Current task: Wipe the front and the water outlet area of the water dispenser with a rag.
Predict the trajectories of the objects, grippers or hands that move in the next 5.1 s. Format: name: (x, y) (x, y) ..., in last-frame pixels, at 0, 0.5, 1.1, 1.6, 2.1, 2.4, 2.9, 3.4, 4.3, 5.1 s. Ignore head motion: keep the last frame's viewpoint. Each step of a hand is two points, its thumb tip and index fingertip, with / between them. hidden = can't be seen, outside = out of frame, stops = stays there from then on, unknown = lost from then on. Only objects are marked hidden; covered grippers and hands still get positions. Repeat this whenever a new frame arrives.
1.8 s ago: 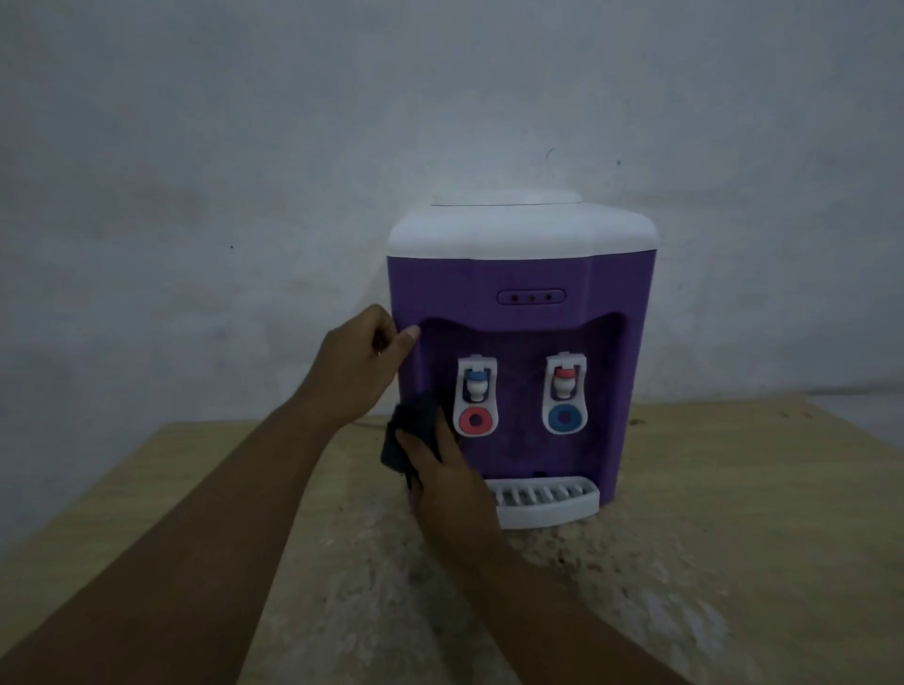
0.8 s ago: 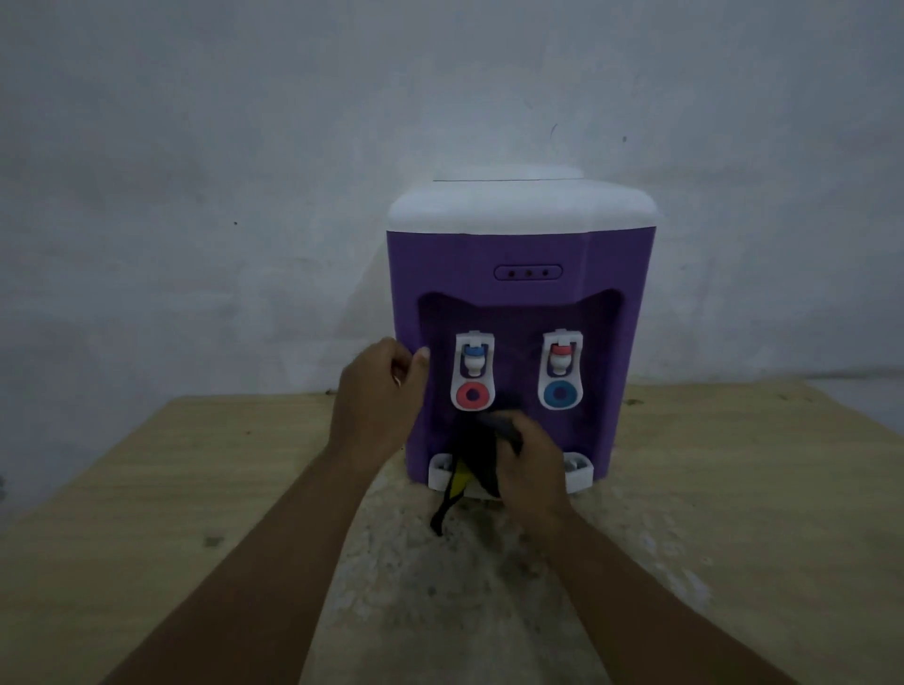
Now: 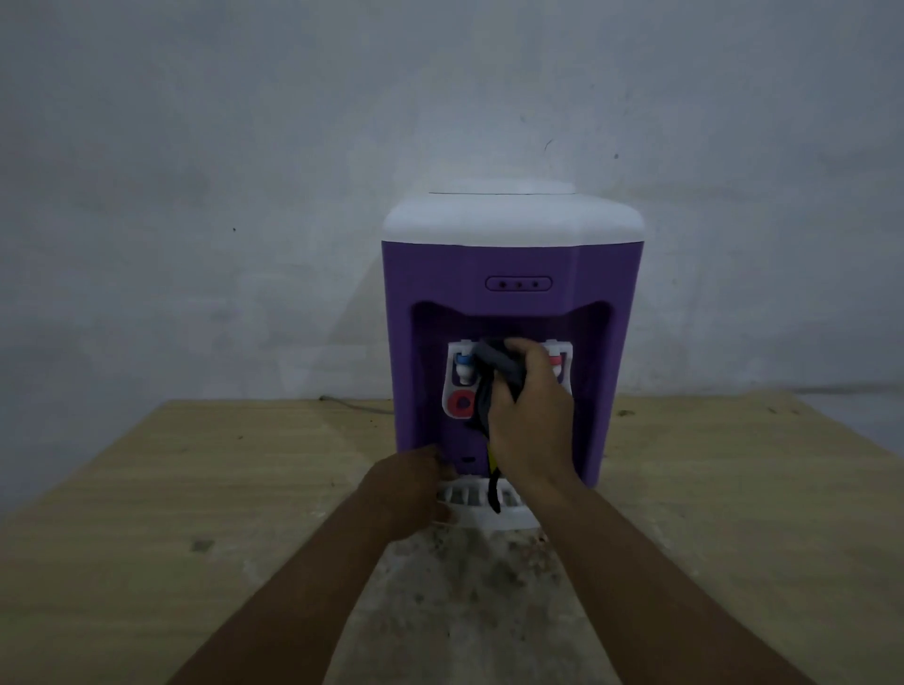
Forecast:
dark gray and yellow rag: (493, 381) (455, 350) (466, 349) (465, 344) (464, 376) (468, 382) (466, 385) (466, 385) (490, 384) (455, 363)
left hand: (455, 507)/(450, 462) (433, 401)/(432, 390) (436, 383)/(434, 397) (429, 385)/(433, 403) (421, 387)/(431, 402) (429, 387)/(437, 396) (431, 390)/(440, 394) (434, 385)/(442, 390) (443, 380)/(444, 391) (426, 387)/(436, 400)
right hand: (502, 372)/(500, 340) (480, 350)/(475, 350) (484, 351)/(481, 368) (463, 340)/(463, 351) (477, 335)/(478, 348) (473, 333)/(482, 352) (471, 335)/(477, 347) (491, 335)/(500, 340) (491, 367)/(487, 371) (473, 372)/(466, 350)

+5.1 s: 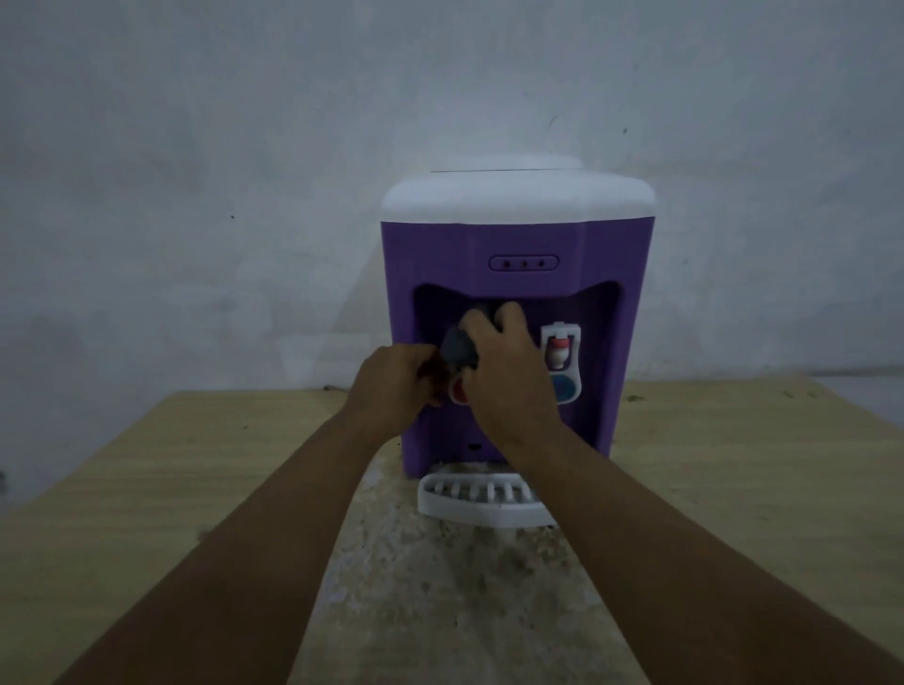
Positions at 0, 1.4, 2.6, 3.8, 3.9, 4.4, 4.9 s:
dark gray and yellow rag: (459, 349) (468, 395) (477, 396) (465, 343) (470, 349) (561, 335) (573, 376)
left hand: (429, 374)/(440, 387) (438, 374)/(445, 380) (439, 369)/(444, 384) (425, 380)/(441, 381) (426, 376)/(441, 379) (502, 384)/(486, 413) (508, 365)/(521, 386)
right hand: (477, 358)/(470, 335) (468, 396)/(472, 398) (483, 399)/(479, 399) (479, 342)/(458, 337) (484, 347)/(468, 352) (568, 331)/(564, 338) (565, 316)/(573, 324)

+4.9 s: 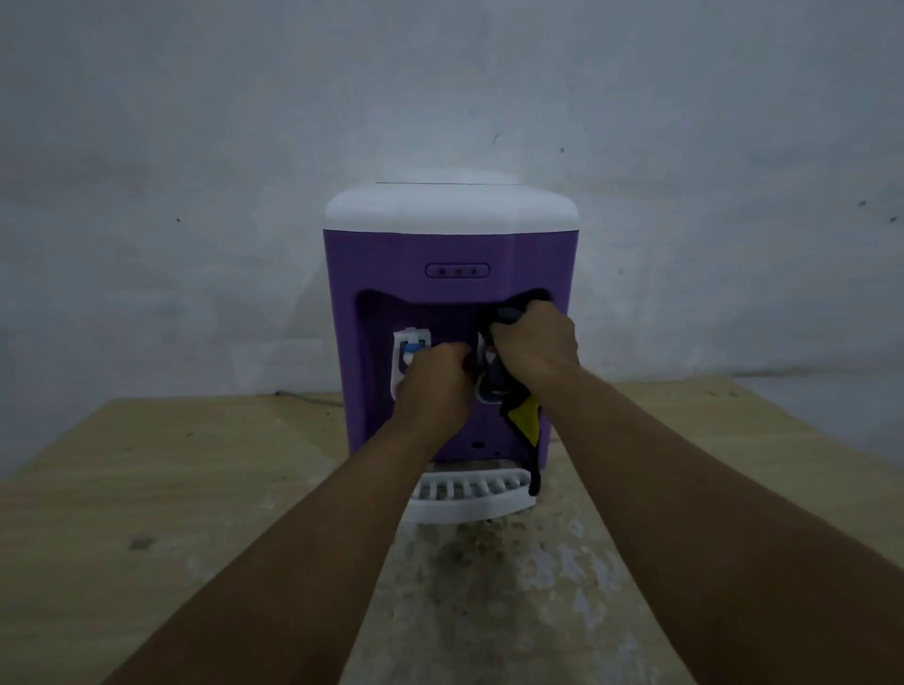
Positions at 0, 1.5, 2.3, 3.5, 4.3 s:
dark gray and yellow rag: (506, 376) (503, 351) (503, 375) (508, 394) (501, 395)
right hand: (498, 320)/(505, 328) (509, 357)/(508, 339) (509, 317)/(516, 322) (515, 358)/(516, 370) (505, 362)/(512, 364)

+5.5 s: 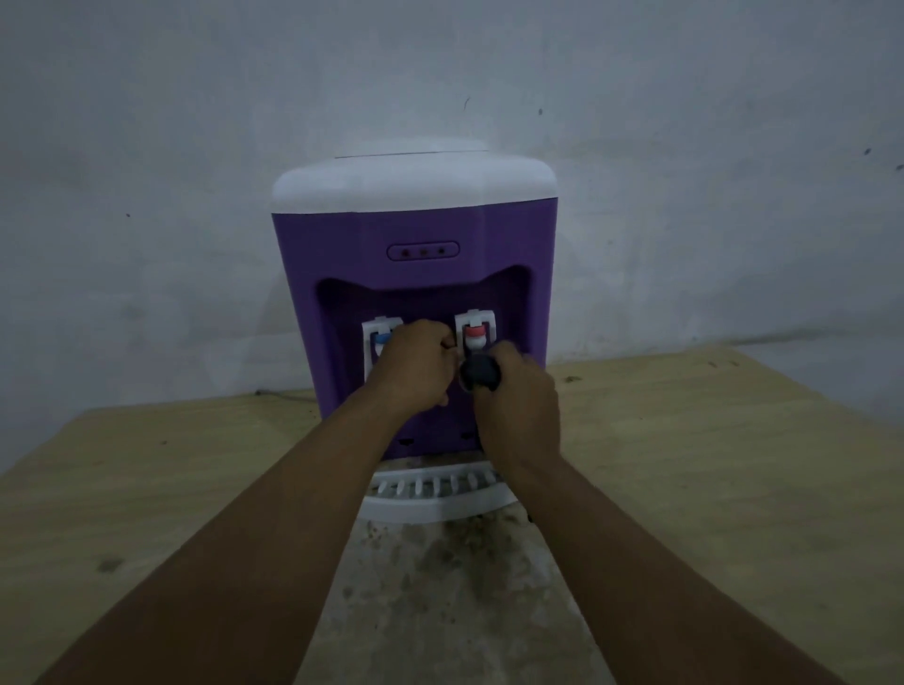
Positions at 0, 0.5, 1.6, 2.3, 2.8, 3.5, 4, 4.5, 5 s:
dark gray and yellow rag: (479, 373) (470, 376) (524, 457) (528, 369) (539, 434) (512, 296) (500, 327) (472, 419) (378, 431)
left hand: (446, 348)/(450, 368) (442, 348)/(449, 367) (439, 353)/(445, 362) (440, 357)/(443, 367) (438, 360)/(446, 369) (335, 312)/(334, 355) (330, 330)/(337, 355) (329, 336)/(336, 359) (333, 343)/(336, 365)
right hand: (487, 382)/(486, 364) (482, 384)/(472, 361) (537, 449)/(508, 442) (545, 374)/(531, 341) (564, 419)/(551, 409) (537, 300)/(524, 269) (511, 354)/(516, 300) (497, 419)/(485, 404) (410, 435)/(396, 427)

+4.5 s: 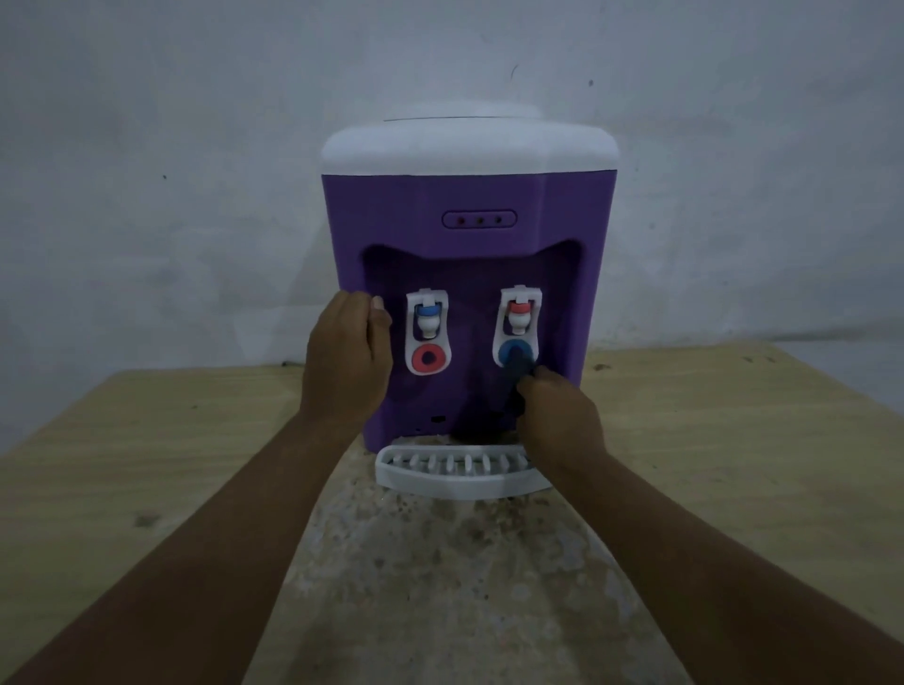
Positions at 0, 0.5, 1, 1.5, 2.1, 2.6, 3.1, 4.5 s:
dark gray and yellow rag: (506, 400) (409, 406) (390, 432) (452, 381) (452, 342) (426, 397) (444, 324) (416, 329)
left hand: (369, 305)/(374, 330) (374, 313)/(374, 336) (377, 321)/(380, 338) (378, 319)/(380, 337) (372, 312)/(375, 338) (375, 313)/(377, 339) (376, 311)/(372, 339) (371, 342)/(382, 341)
right hand: (531, 401)/(519, 386) (442, 413)/(428, 403) (403, 441)/(401, 438) (482, 377)/(463, 349) (483, 347)/(459, 321) (472, 375)/(453, 374) (468, 323)/(451, 287) (451, 300)/(436, 304)

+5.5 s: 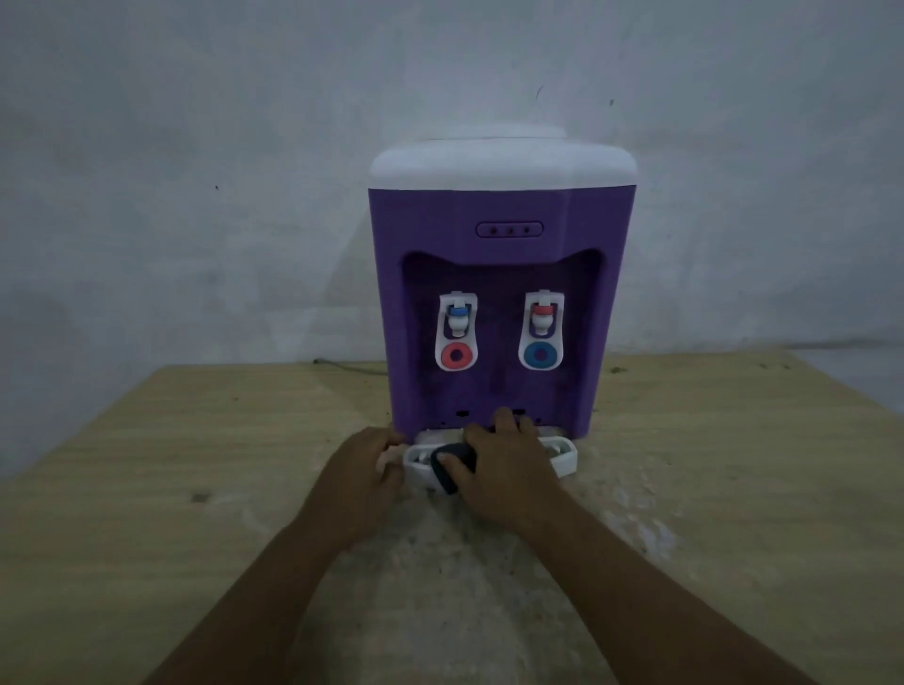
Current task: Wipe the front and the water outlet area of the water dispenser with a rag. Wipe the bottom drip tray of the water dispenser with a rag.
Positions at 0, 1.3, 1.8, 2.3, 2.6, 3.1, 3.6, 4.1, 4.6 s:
dark gray and yellow rag: (451, 465) (463, 478) (526, 428) (497, 424) (440, 443) (436, 443) (428, 447) (416, 455) (399, 452)
white slotted drip tray: (489, 462) (483, 454) (470, 454) (464, 451) (468, 446) (470, 453) (472, 450) (471, 449) (481, 443)
left hand: (400, 458)/(410, 445) (433, 467)/(431, 460) (422, 454)/(429, 442) (410, 451)/(420, 435) (413, 479)/(419, 441) (423, 487)/(421, 456) (427, 488)/(416, 456) (422, 487)/(417, 461) (409, 483)/(412, 470)
right hand: (447, 454)/(469, 441) (475, 483)/(469, 468) (536, 427)/(544, 425) (506, 423)/(508, 411) (450, 446)/(450, 424) (436, 437)/(443, 443) (431, 444)/(426, 446) (408, 463)/(410, 464) (405, 455)/(403, 454)

